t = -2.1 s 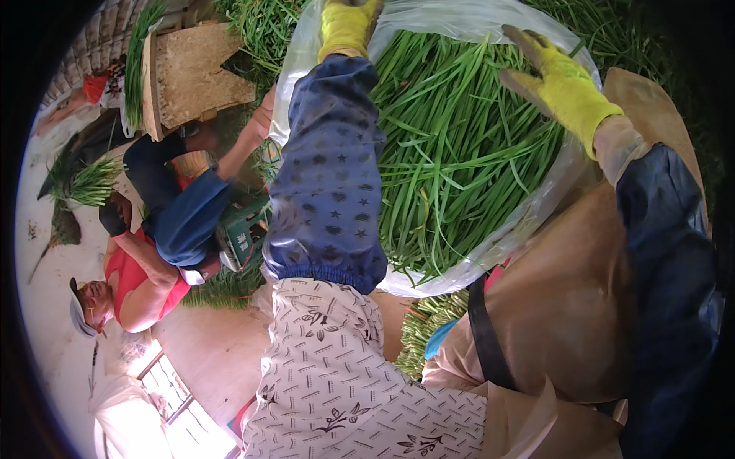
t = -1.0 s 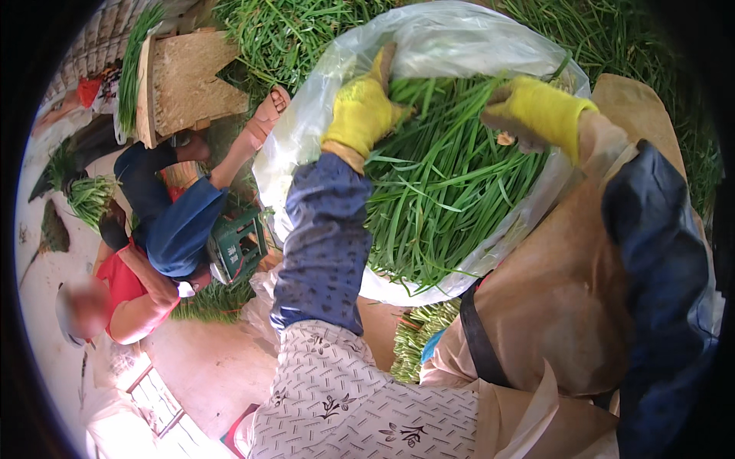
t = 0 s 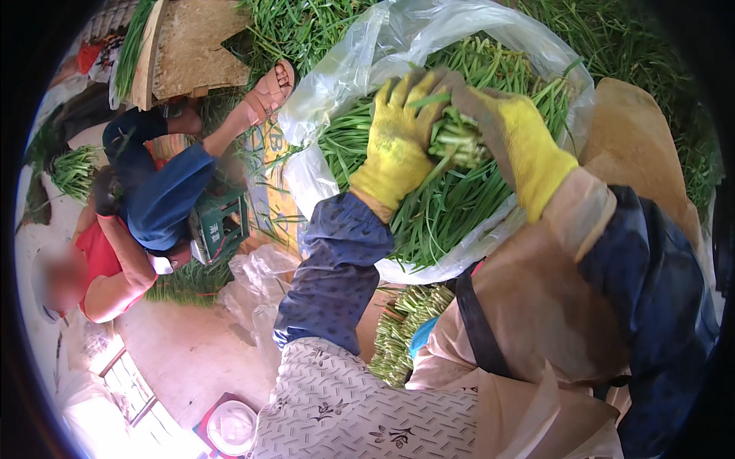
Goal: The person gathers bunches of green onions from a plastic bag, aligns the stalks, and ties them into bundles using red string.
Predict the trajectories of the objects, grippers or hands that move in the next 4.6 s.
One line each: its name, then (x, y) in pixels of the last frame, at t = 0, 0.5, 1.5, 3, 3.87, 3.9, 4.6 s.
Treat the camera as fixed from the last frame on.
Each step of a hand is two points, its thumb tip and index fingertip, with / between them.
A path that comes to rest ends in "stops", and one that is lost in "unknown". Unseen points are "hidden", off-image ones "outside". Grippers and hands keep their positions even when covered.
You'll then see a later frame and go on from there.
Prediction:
bunch of green onions: (448, 135) (398, 204) hidden hidden (701, 182) (710, 177) hidden
left hand: (458, 149)/(450, 85) (418, 235)/(358, 103) unknown
right hand: (455, 115)/(452, 97) (552, 254)/(491, 78) unknown

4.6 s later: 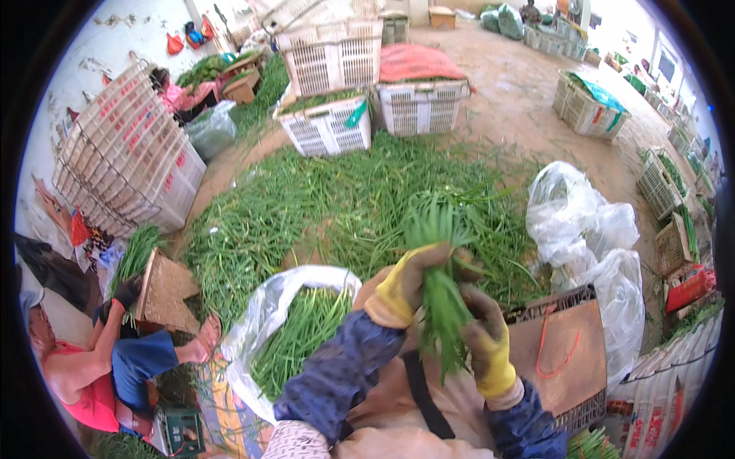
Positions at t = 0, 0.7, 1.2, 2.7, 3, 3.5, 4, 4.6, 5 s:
bunch of green onions: (439, 275) (383, 355) (383, 374) (374, 346) (380, 346) (387, 354) (381, 331) (382, 339) (383, 344)
left hand: (448, 252)/(469, 263) (347, 423)/(355, 411) (341, 430)/(348, 413) (342, 424)/(354, 407) (349, 426)/(352, 409) (337, 430)/(342, 401) (351, 413)/(358, 389) (351, 417)/(350, 390) (348, 428)/(343, 388)
right hand: (463, 321)/(464, 286) (459, 240)/(445, 240) (409, 314)/(414, 294) (484, 252)/(482, 242) (433, 244)/(437, 216) (449, 261)/(448, 256) (439, 286)/(437, 278) (517, 228)/(504, 233) (449, 296)/(446, 278)

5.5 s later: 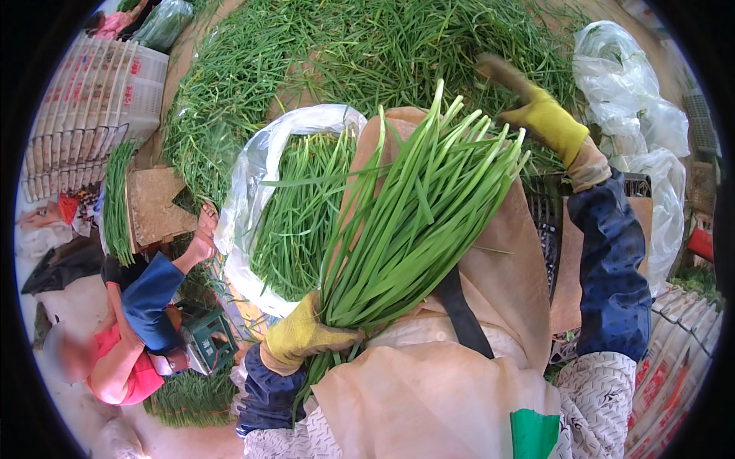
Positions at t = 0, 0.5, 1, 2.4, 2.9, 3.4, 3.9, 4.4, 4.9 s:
bunch of green onions: (408, 224) (425, 148) (432, 223) (422, 208) (429, 204) (437, 212) (446, 221) (449, 219) (424, 208)
left hand: (363, 339)/(360, 290) (321, 286)/(321, 224) (339, 290)/(375, 257) (347, 283)/(355, 237) (356, 268)/(340, 223) (363, 284)/(373, 241) (357, 279)/(377, 244) (358, 271)/(373, 237) (347, 269)/(328, 223)
right hand: (504, 113)/(493, 71) (540, 46)/(532, 37) (539, 88)/(542, 42) (504, 141)/(513, 129) (472, 145)/(467, 111) (534, 91)/(532, 84) (444, 103)/(441, 97) (537, 154)/(512, 149) (539, 93)/(520, 101)

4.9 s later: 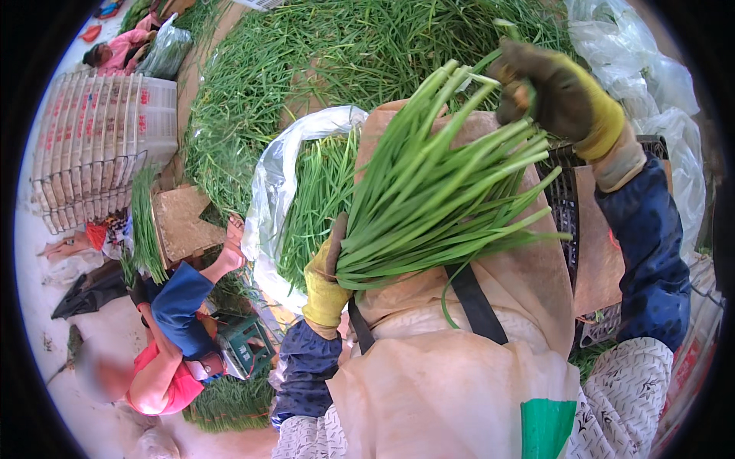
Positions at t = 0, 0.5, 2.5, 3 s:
bunch of green onions: (434, 195) (429, 186) (427, 181) (441, 179)
left hand: (365, 263)/(341, 220) (366, 257)/(345, 217) (370, 256)/(359, 221) (380, 254)/(365, 213)
right hand: (518, 59)/(499, 71) (548, 129)/(537, 165) (493, 131)/(483, 124) (551, 66)/(527, 57)

